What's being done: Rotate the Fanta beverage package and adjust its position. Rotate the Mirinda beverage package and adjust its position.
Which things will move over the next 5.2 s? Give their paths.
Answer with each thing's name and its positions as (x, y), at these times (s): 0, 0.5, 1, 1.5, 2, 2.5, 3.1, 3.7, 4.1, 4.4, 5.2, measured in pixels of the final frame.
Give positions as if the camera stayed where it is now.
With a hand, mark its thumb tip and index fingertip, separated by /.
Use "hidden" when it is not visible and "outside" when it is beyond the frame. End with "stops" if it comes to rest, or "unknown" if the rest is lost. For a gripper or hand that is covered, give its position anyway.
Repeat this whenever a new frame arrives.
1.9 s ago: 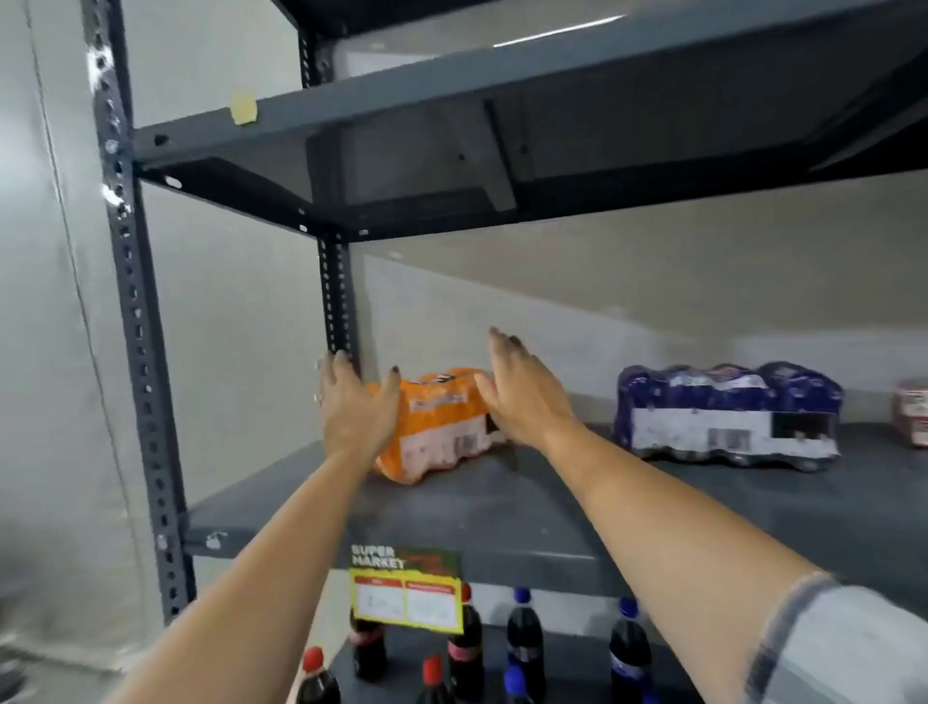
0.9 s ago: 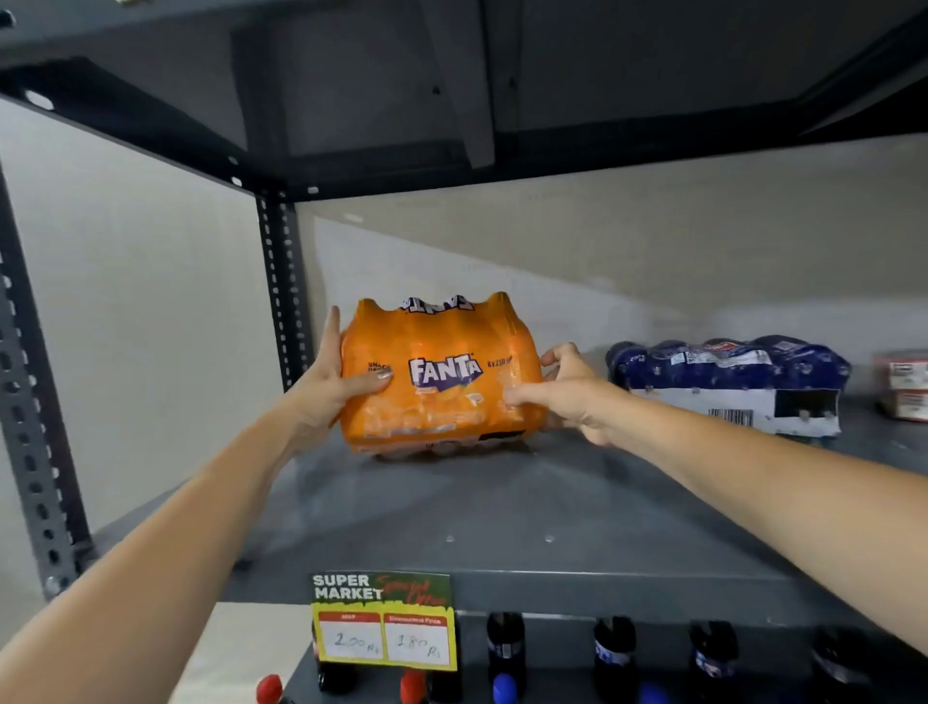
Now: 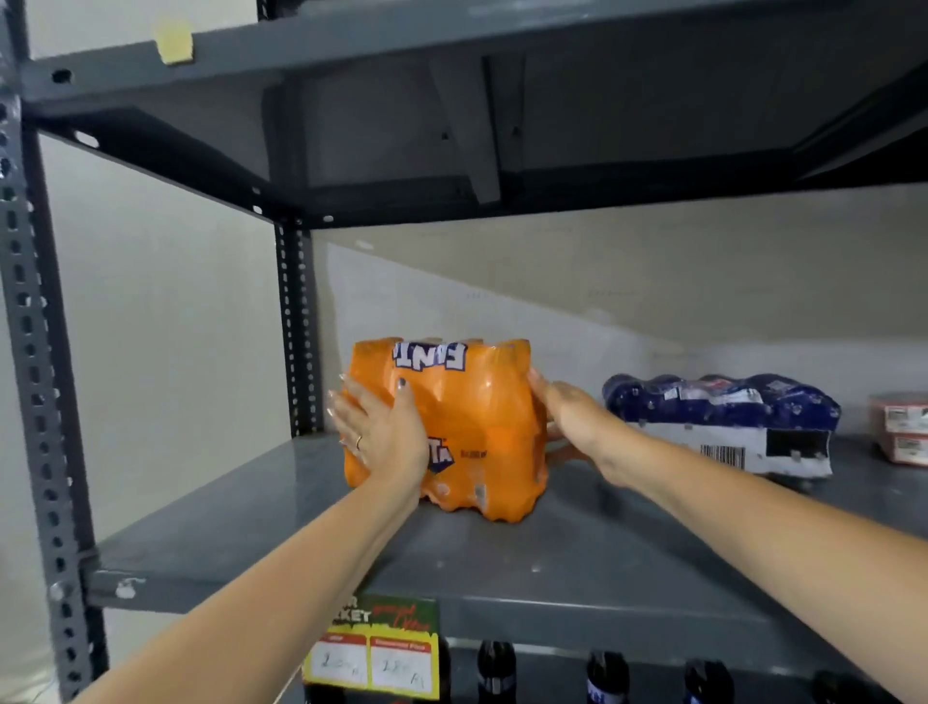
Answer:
orange Fanta bottle pack: (447, 427) (475, 433) (467, 436) (462, 416) (462, 413) (463, 433) (466, 451) (455, 453) stops
blue Thums Up bottle pack: (722, 424) (722, 424) (722, 424) (722, 424) (722, 424) (722, 424) (722, 424) (722, 424) (731, 425) (758, 402) (805, 420)
left hand: (392, 380)/(340, 372) (467, 335)/(436, 334) (466, 362)/(464, 366) (384, 362)/(409, 383) (400, 347)/(423, 375) (388, 368)/(406, 387) (386, 370)/(351, 364) (761, 332)/(720, 270) (680, 379)/(654, 401) (678, 385)/(657, 403) (826, 388)/(692, 381)
right hand: (525, 365)/(514, 397) (523, 341)/(501, 386) (483, 321)/(466, 362) (530, 351)/(544, 370) (523, 391)/(548, 385) (530, 412)/(556, 400) (589, 406)/(585, 408) (780, 354)/(807, 395) (762, 384)/(756, 394) (801, 388)/(799, 375) (866, 336)/(813, 375)

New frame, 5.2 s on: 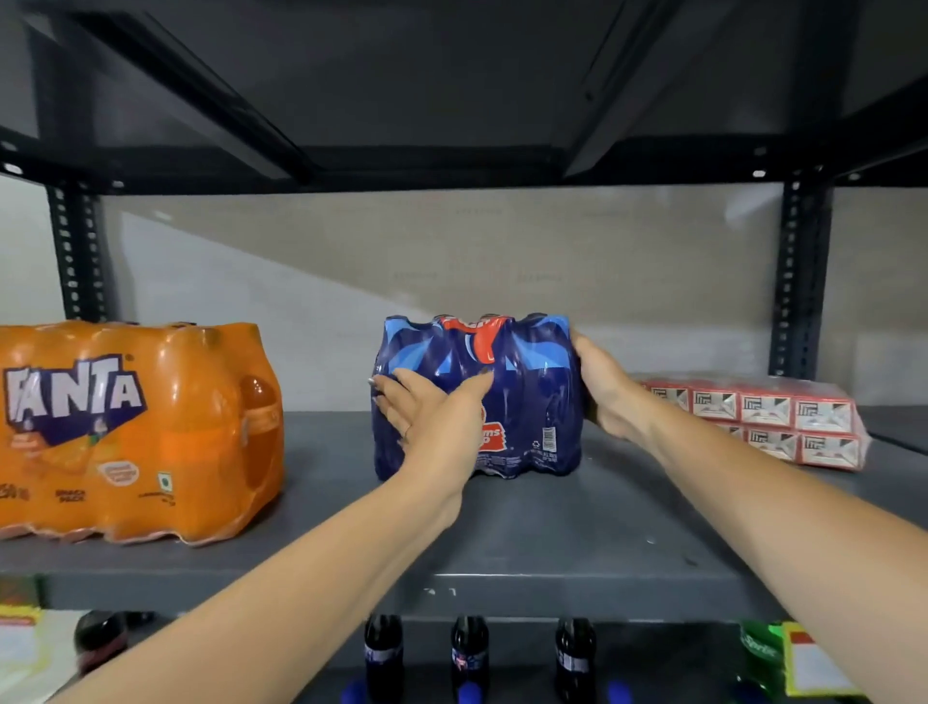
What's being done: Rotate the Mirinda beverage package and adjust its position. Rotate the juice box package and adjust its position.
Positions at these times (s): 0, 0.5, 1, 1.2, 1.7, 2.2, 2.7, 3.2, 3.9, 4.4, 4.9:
blue Thums Up bottle pack: (478, 396) (504, 407) (497, 407) (468, 406) (468, 391) (466, 395) (444, 419) (447, 426) stops
red Maaza juice box pack: (747, 422) (747, 422) (747, 422) (747, 422) (747, 422) (747, 422) (747, 422) (747, 422) (699, 424) (653, 390) (655, 405)
left hand: (483, 368)/(401, 361) (467, 320)/(486, 344) (508, 338)/(492, 331) (454, 344)/(467, 354) (387, 331)/(403, 359) (369, 317)/(415, 354) (356, 350)/(374, 367) (391, 400)/(372, 322) (714, 357)/(656, 350) (640, 395)/(566, 346) (703, 402)/(601, 382)
right hand: (555, 322)/(520, 356) (553, 382)/(550, 376) (507, 325)/(482, 339) (507, 296)/(486, 328) (521, 318)/(546, 349) (508, 350)/(532, 368) (499, 373)/(527, 390) (583, 345)/(569, 389) (777, 378)/(803, 407) (767, 389)/(786, 364) (792, 352)/(812, 350)

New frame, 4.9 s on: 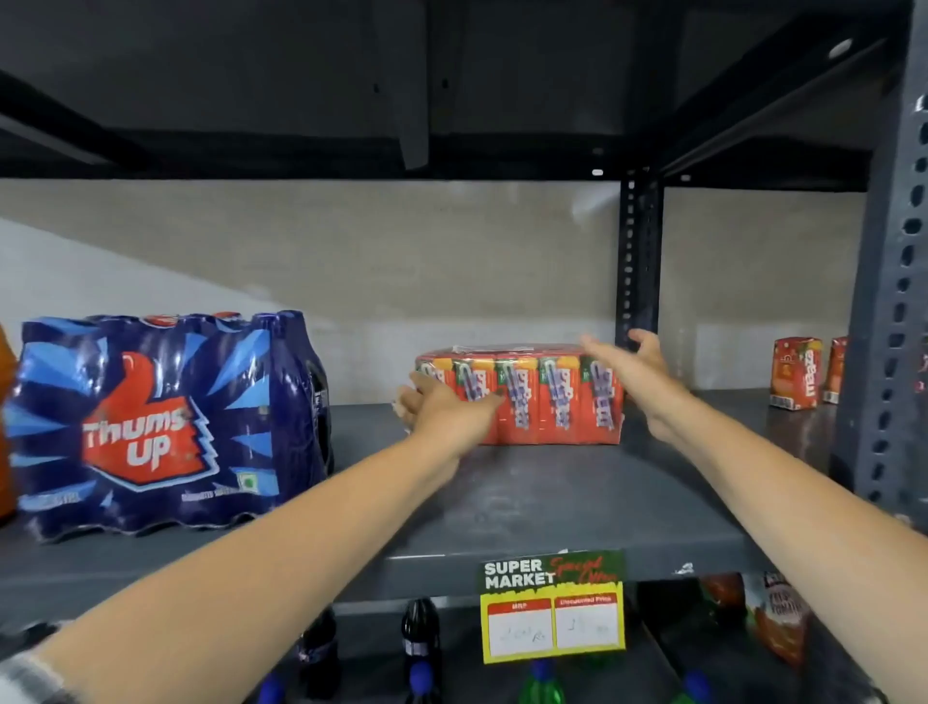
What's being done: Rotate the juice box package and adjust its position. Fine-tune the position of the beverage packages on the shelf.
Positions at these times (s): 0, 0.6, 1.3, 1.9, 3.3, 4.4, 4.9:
red Maaza juice box pack: (519, 395) (534, 410) (530, 411) (504, 404) (515, 439) (511, 448) (511, 448)
left hand: (499, 391)/(421, 373) (500, 323)/(523, 381) (570, 389)/(529, 362) (415, 373)/(456, 393) (394, 366)/(425, 406) (130, 419)/(123, 372) (60, 440)/(48, 417)
right hand: (579, 342)/(612, 340) (552, 346)/(569, 384) (518, 343)/(516, 356) (564, 339)/(587, 345) (617, 362)/(598, 409) (561, 414)/(562, 389) (235, 491)/(301, 462)

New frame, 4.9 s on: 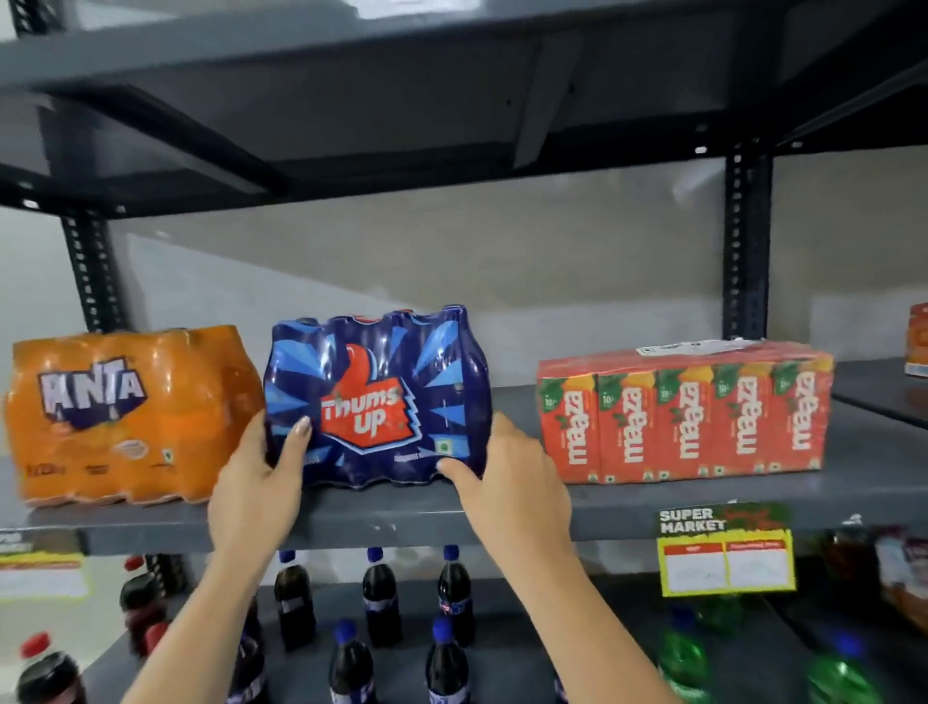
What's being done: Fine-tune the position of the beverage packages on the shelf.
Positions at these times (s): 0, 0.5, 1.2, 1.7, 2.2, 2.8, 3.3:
orange Fanta bottle pack: (130, 415) (130, 415) (130, 415) (130, 415) (142, 415) (154, 414) (153, 413)
blue Thums Up bottle pack: (377, 398) (400, 401) (394, 402) (384, 405) stops
left hand: (306, 413)/(282, 398) (314, 426)/(301, 416) (312, 435)/(283, 414) outside (71, 429)/(33, 431) (76, 429)/(56, 422) (88, 437)/(56, 425)
right hand: (437, 452)/(478, 430) (467, 459)/(500, 437) (458, 461)/(490, 431) (134, 474)/(175, 408) (183, 470)/(248, 415) (182, 471)/(250, 420) (187, 470)/(247, 426)

